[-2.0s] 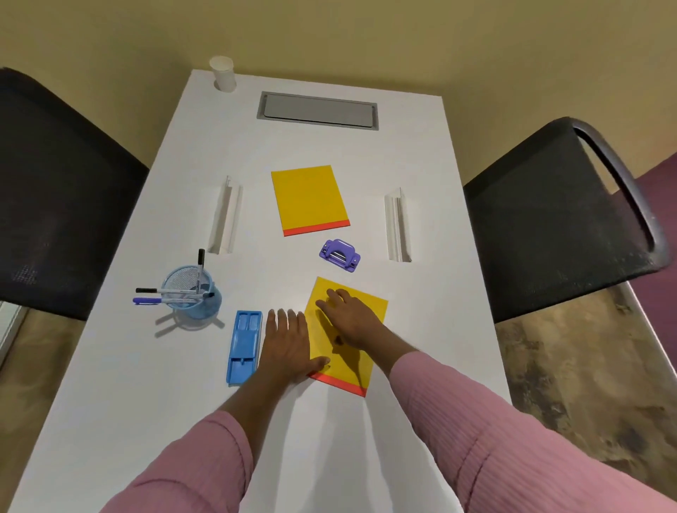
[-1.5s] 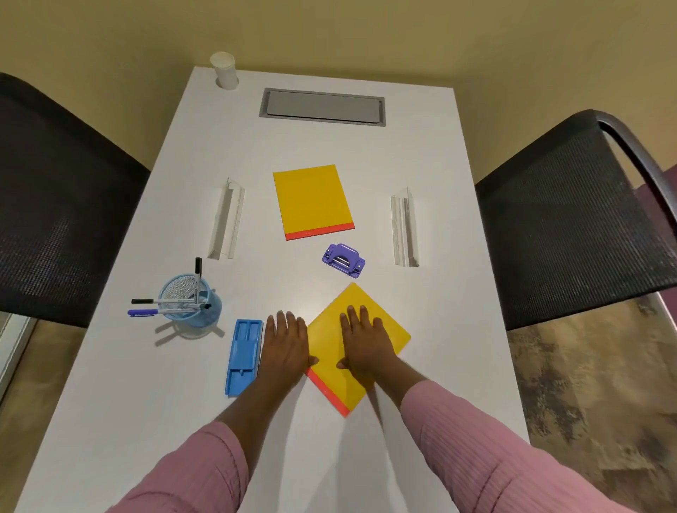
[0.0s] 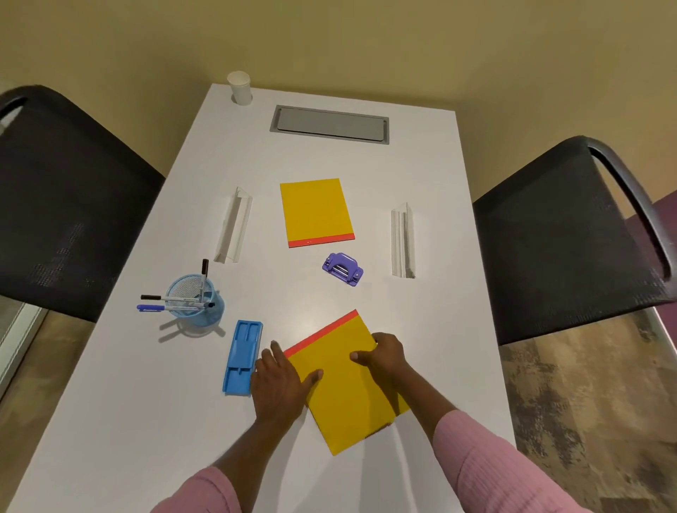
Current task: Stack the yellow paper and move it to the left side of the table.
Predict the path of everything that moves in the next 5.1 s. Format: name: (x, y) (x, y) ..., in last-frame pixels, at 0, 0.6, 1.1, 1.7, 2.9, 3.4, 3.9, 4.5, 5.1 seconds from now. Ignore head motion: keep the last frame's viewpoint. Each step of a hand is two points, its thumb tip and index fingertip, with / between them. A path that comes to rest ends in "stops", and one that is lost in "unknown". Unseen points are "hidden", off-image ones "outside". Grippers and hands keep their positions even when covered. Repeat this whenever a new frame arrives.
yellow notepad with red binding: (347, 379) (302, 357) (148, 499) outside outside outside outside (59, 33) (155, 26)
left hand: (320, 366)/(271, 352) (257, 349)/(256, 366) (81, 476)/(89, 482) outside outside outside outside outside/(64, 11) (161, 3)/(174, 11)
right hand: (349, 353)/(362, 353) (326, 335)/(333, 325) outside/(203, 441) outside outside outside outside (70, 45)/(103, 48) (155, 36)/(176, 55)

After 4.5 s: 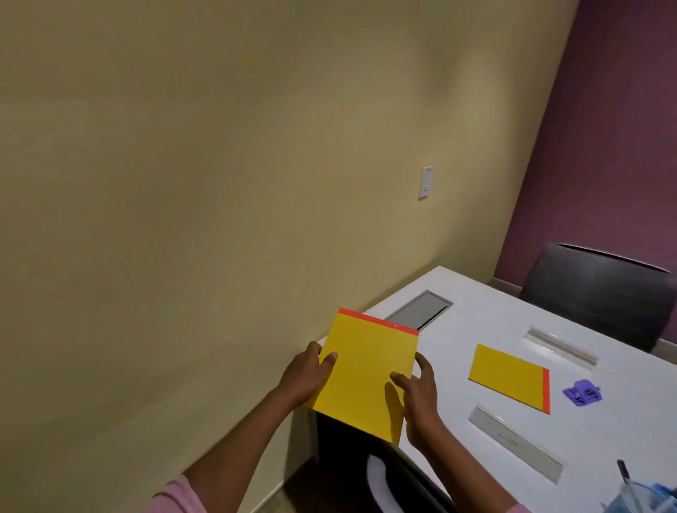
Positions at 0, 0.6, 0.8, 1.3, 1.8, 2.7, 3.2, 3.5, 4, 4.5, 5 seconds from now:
yellow notepad with red binding: (367, 372) (368, 312) (379, 295) (393, 290) (388, 303) (380, 310) (392, 304) stops
yellow notepad with red binding: (511, 378) (511, 378) (511, 378) (511, 378) (511, 378) (511, 378) (511, 378) (511, 378) (508, 377) (509, 388) (501, 389)
left hand: (333, 351)/(322, 356) (355, 301)/(346, 302) (367, 288)/(358, 289) (382, 290)/(374, 292) (376, 307)/(369, 305) (369, 321)/(361, 318) (395, 315)/(393, 306) (431, 319)/(431, 310) (484, 342)/(491, 333) (495, 363)/(499, 349) (493, 359)/(486, 351)
right hand: (393, 373)/(414, 355) (390, 324)/(415, 327) (399, 308)/(420, 311) (407, 306)/(420, 307) (399, 316)/(412, 322) (385, 326)/(395, 331) (409, 326)/(422, 330) (448, 334)/(460, 338) (497, 356)/(517, 378) (503, 370)/(517, 394) (504, 373)/(508, 387)

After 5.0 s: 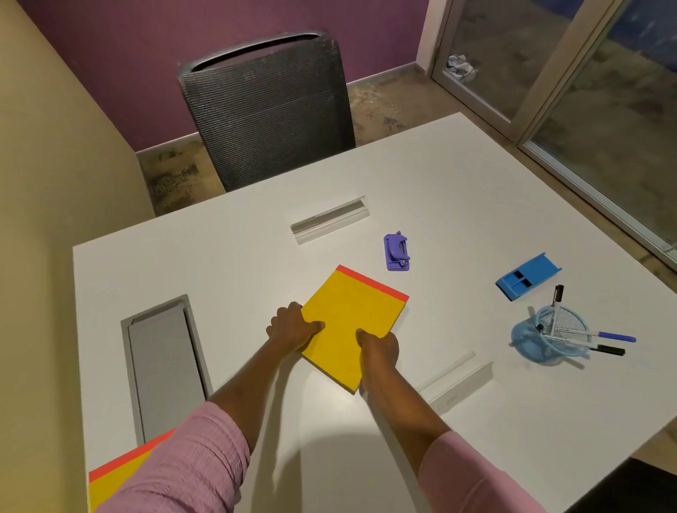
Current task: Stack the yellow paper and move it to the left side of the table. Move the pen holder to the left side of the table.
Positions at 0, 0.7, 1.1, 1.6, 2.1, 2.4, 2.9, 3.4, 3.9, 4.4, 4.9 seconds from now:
yellow notepad with red binding: (348, 326) (299, 340) (228, 387) (187, 463) (182, 485) (184, 494) (184, 498) (183, 496) (175, 495) (161, 460) (161, 460)
left hand: (324, 322)/(299, 313) (260, 346)/(244, 343) (167, 413)/(158, 431) (117, 498)/(103, 507) outside outside outside outside outside (212, 478)/(183, 464) (346, 455)/(319, 422)
right hand: (356, 330)/(369, 333) (316, 350)/(320, 335) (239, 398)/(246, 371) (188, 472)/(193, 449) (177, 504)/(195, 471) (179, 512)/(209, 461) outside/(211, 460) outside/(202, 473) outside/(190, 508) (264, 492)/(277, 439) (398, 503)/(414, 455)

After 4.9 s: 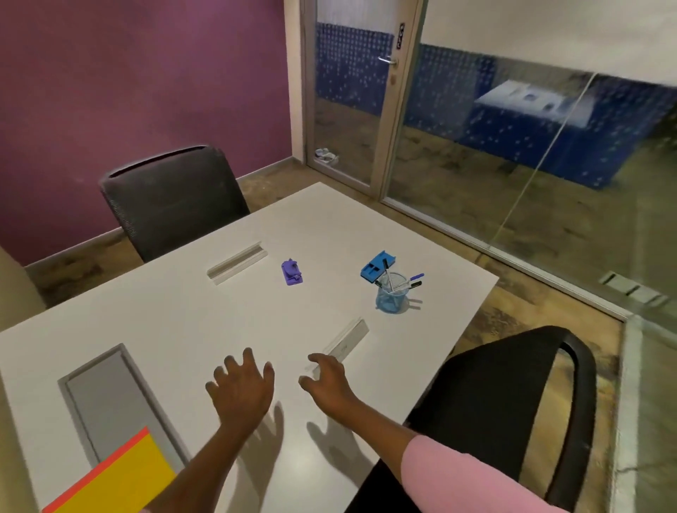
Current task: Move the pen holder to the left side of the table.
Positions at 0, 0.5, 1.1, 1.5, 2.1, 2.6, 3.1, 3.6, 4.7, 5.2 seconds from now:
blue mesh pen holder with pens: (392, 293) (392, 293) (392, 293) (392, 293) (387, 294) (386, 287) (354, 309) (252, 392) (119, 422) (87, 429)
left hand: (268, 372)/(247, 362) (324, 336)/(305, 323) (388, 302)/(370, 294) (397, 283)/(380, 288) (387, 290)/(380, 302) (386, 288)/(389, 293) (350, 309)/(352, 324) (224, 426)/(219, 427) (94, 475)/(40, 470) (90, 464)/(48, 461)
right hand: (302, 379)/(309, 358) (352, 348)/(360, 333) (411, 291)/(414, 279) (415, 264)/(413, 256) (397, 274)/(403, 276) (401, 279)/(411, 275) (371, 298)/(383, 296) (275, 382)/(291, 382) (136, 415)/(147, 415) (101, 418)/(109, 416)

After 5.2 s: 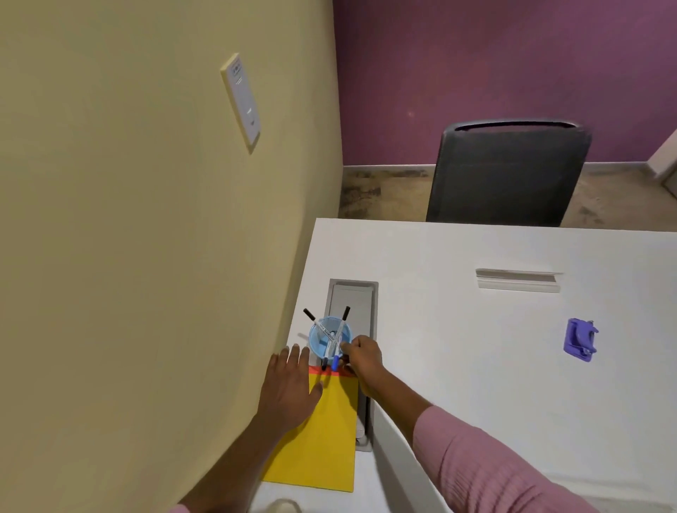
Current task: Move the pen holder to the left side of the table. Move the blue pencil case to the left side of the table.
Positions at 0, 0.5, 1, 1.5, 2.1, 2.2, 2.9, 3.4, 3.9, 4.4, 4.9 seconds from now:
left hand: (321, 378)/(304, 347) (316, 374)/(301, 346) (314, 375)/(298, 345) (358, 382)/(338, 350) outside/(557, 475) outside outside unknown
right hand: (342, 345)/(348, 351) (330, 343)/(335, 352) (329, 340)/(328, 357) (376, 364)/(380, 365) outside outside outside unknown

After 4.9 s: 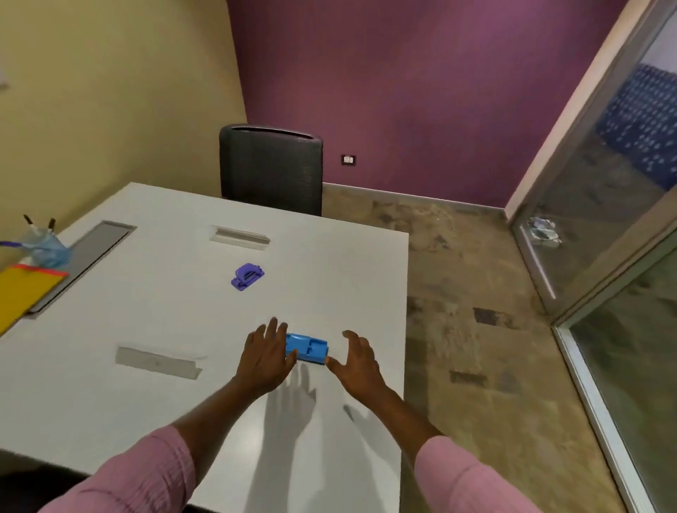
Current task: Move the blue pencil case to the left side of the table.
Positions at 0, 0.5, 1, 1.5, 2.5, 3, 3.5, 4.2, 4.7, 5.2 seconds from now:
blue plastic pencil case: (301, 347) (295, 346) (293, 350) (310, 338) (455, 254) (458, 204) (421, 153) (345, 106) (267, 85) (199, 89)
left hand: (295, 350)/(283, 326) (289, 348)/(275, 332) (295, 358)/(280, 340) (316, 351)/(286, 318) (486, 256)/(451, 236) (477, 185)/(453, 183) (424, 135)/(416, 131) (349, 88)/(342, 91) (269, 67)/(262, 71) (205, 74)/(194, 80)
right hand: (326, 357)/(343, 332) (308, 349)/(315, 323) (310, 353)/(310, 339) (329, 344)/(329, 321) (475, 256)/(474, 239) (474, 189)/(474, 194) (434, 142)/(432, 139) (360, 101)/(351, 93) (282, 80)/(272, 72) (216, 83)/(202, 75)

